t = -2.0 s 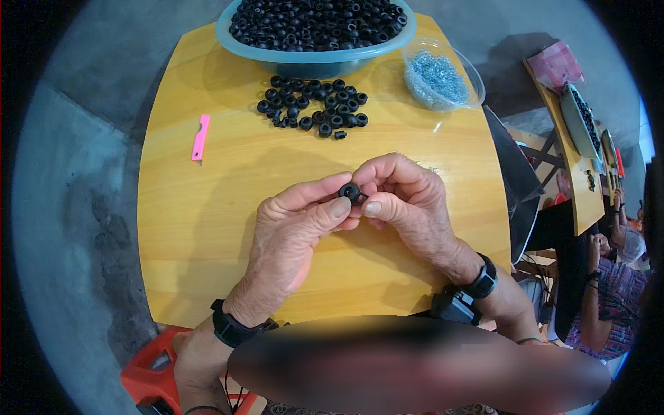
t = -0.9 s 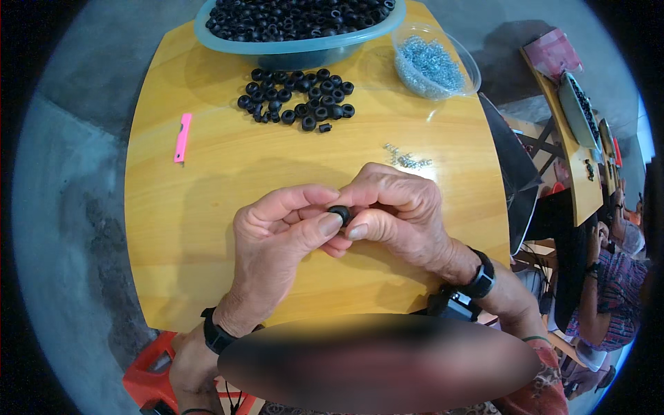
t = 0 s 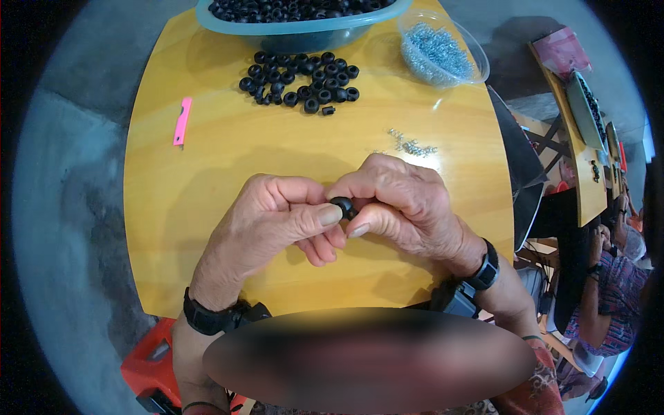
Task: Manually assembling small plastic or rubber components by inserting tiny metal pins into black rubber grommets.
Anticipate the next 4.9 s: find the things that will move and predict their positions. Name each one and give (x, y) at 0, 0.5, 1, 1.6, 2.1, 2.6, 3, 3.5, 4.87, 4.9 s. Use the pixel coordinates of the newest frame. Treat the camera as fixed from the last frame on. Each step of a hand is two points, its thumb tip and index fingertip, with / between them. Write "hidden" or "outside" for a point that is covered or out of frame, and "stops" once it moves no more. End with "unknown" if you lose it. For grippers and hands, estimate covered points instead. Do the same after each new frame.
black round grommet: (341, 207) (342, 204) (336, 199) (343, 198) (498, 147) hidden hidden hidden hidden hidden
left hand: (335, 209)/(338, 224) (338, 205)/(344, 231) (331, 204)/(342, 227) (337, 200)/(340, 218) (305, 182)/(311, 186) (322, 172)/(327, 159) (317, 165)/(322, 141) (323, 151)/(320, 120) (356, 170)/(356, 158) (357, 171)/(356, 160)
right hand: (351, 234)/(342, 197) (354, 230)/(340, 190) (341, 214)/(332, 189) (350, 227)/(339, 180) (493, 166)/(497, 127) (534, 190)/(539, 178) (498, 195)/(496, 172) (380, 169)/(385, 161) (393, 166)/(391, 157) (393, 167)/(391, 157)

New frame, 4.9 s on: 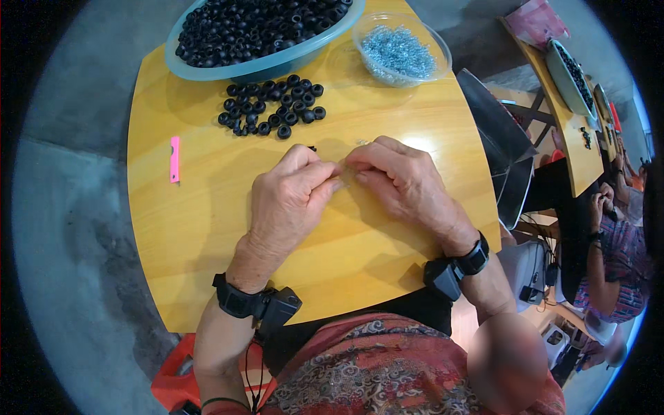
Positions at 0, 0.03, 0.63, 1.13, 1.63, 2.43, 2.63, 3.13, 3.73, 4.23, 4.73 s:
black round grommet: (283, 132) (283, 132) (283, 132) (283, 132) (283, 132) (283, 132) (284, 133) (290, 148) (308, 163) (305, 162) (322, 175)
tiny metal spring: (343, 170) (343, 170) (348, 174) (340, 170) (341, 176) hidden hidden hidden (342, 191) (339, 188) (344, 175)
left hand: (332, 181)/(330, 171) (333, 182)/(330, 172) (339, 189)/(338, 182) (326, 175)/(324, 170) (333, 185)/(332, 180) (295, 167)/(292, 158) (276, 144)/(272, 130) (289, 160)/(286, 145) (293, 168)/(305, 148) (291, 166)/(305, 149) (312, 184)/(316, 158)
right hand: (365, 173)/(361, 165) (365, 174)/(361, 166) (363, 170)/(364, 167) (361, 171)/(357, 161) (348, 182)/(352, 175) (352, 188)/(349, 178) (350, 189)/(351, 179) (347, 193)/(348, 187) (347, 186)/(345, 194) (346, 188)/(342, 191) (356, 179)/(349, 173)

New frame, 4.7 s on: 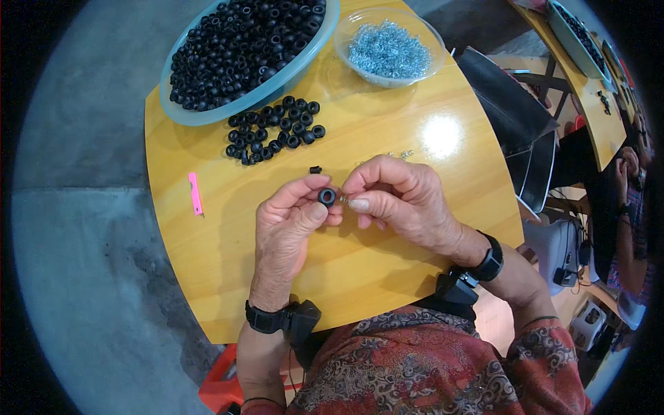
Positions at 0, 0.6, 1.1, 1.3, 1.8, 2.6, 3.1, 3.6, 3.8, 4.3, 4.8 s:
black round grommet: (327, 197) (346, 204) (338, 210) (324, 211) (308, 204) (289, 194) (287, 193) (287, 194) (289, 193) (289, 195) (294, 197)
small black plunger: (315, 170) (315, 170) (315, 170) (315, 170) (315, 170) (318, 174) (313, 184) (312, 189) (312, 189) (312, 192) (309, 197)
left hand: (320, 206)/(322, 177) (340, 216)/(346, 192) (328, 215)/(340, 196) (310, 215)/(325, 196) (297, 211)/(310, 191) (281, 200)/(291, 178) (278, 201)/(287, 177) (278, 201)/(287, 180) (281, 201)/(289, 176) (281, 201)/(289, 180) (287, 205)/(293, 182)
right hand: (358, 198)/(352, 193) (354, 209)/(355, 195) (342, 218)/(346, 202) (336, 218)/(331, 203) (321, 207)/(314, 195) (328, 178)/(320, 172) (319, 181)/(309, 178) (318, 188)/(310, 185) (318, 192)/(310, 178) (319, 198)/(314, 183) (314, 197)/(314, 193)

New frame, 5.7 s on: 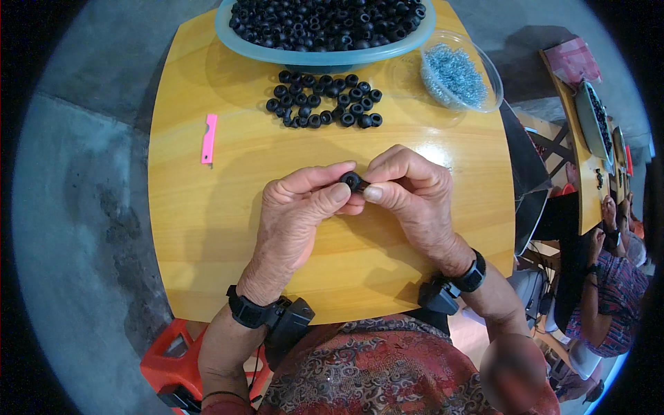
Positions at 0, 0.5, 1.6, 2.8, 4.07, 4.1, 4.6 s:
black round grommet: (350, 182) (353, 188) (357, 193) (366, 234) hidden hidden hidden
left hand: (341, 190)/(349, 166) (344, 187)/(346, 153) (349, 196)/(351, 157) (359, 231)/(366, 179) (313, 139)/(310, 113) (315, 139)/(311, 114) (316, 144)/(309, 116)
right hand: (366, 191)/(370, 184) (360, 201)/(349, 166) (366, 231)/(347, 186) (372, 265)/(365, 229) (511, 214)/(510, 192) (499, 218)/(500, 194) (413, 189)/(410, 179)

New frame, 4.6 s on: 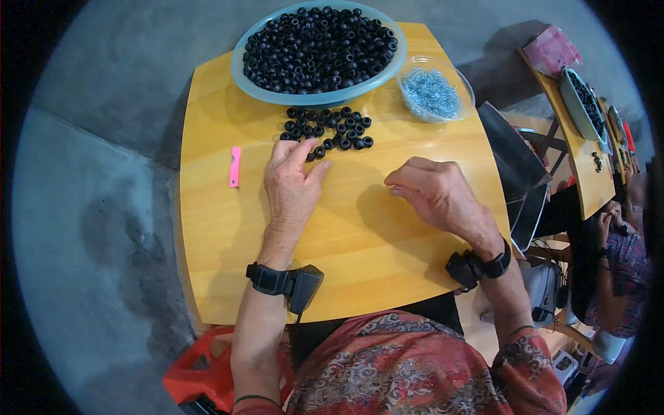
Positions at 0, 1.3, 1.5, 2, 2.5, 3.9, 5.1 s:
black round grommet: (320, 151) (352, 187) stops
small black plunger: (310, 157) (342, 191) (342, 191) (342, 191) (342, 191) (342, 186) (334, 172)
left hand: (322, 166)/(314, 143) (352, 202)/(347, 182) (350, 197)/(346, 179) (352, 201)/(345, 176) (347, 203)/(340, 178) (347, 195)/(346, 175) (327, 175)/(325, 165)
right hand: (401, 192)/(398, 184) (406, 174)/(407, 172) (403, 169)/(404, 167) (394, 176)/(397, 170) (368, 214)/(369, 204) (375, 204)/(378, 196) (374, 200)/(380, 192)

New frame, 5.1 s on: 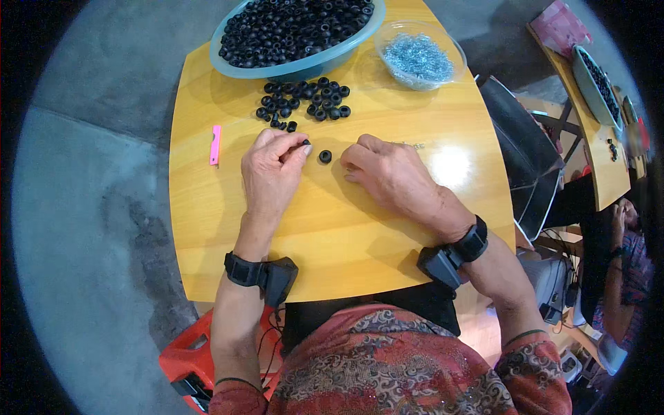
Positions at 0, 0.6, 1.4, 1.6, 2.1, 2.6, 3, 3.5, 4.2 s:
black round grommet: (325, 157) (325, 157) (299, 164) (311, 155) (307, 161) (313, 166) (317, 170) (324, 175) (331, 189)
tiny metal spring: hidden hidden hidden (345, 170) (339, 180) (340, 174) (338, 173) (336, 176) (337, 190)
left hand: (305, 148)/(302, 138) (303, 158)/(301, 143) (295, 172)/(294, 157) (308, 166)/(306, 146) (305, 171)/(307, 150) (315, 180)/(313, 156) (319, 184)/(319, 161) (324, 188)/(324, 165) (331, 200)/(337, 177)
right hand: (354, 174)/(360, 166) (347, 179)/(354, 168) (337, 185)/(341, 172) (353, 175)/(356, 167) (348, 180)/(346, 179) (351, 173)/(346, 170) (350, 173)/(347, 169) (346, 178)/(344, 167) (338, 198)/(335, 172)

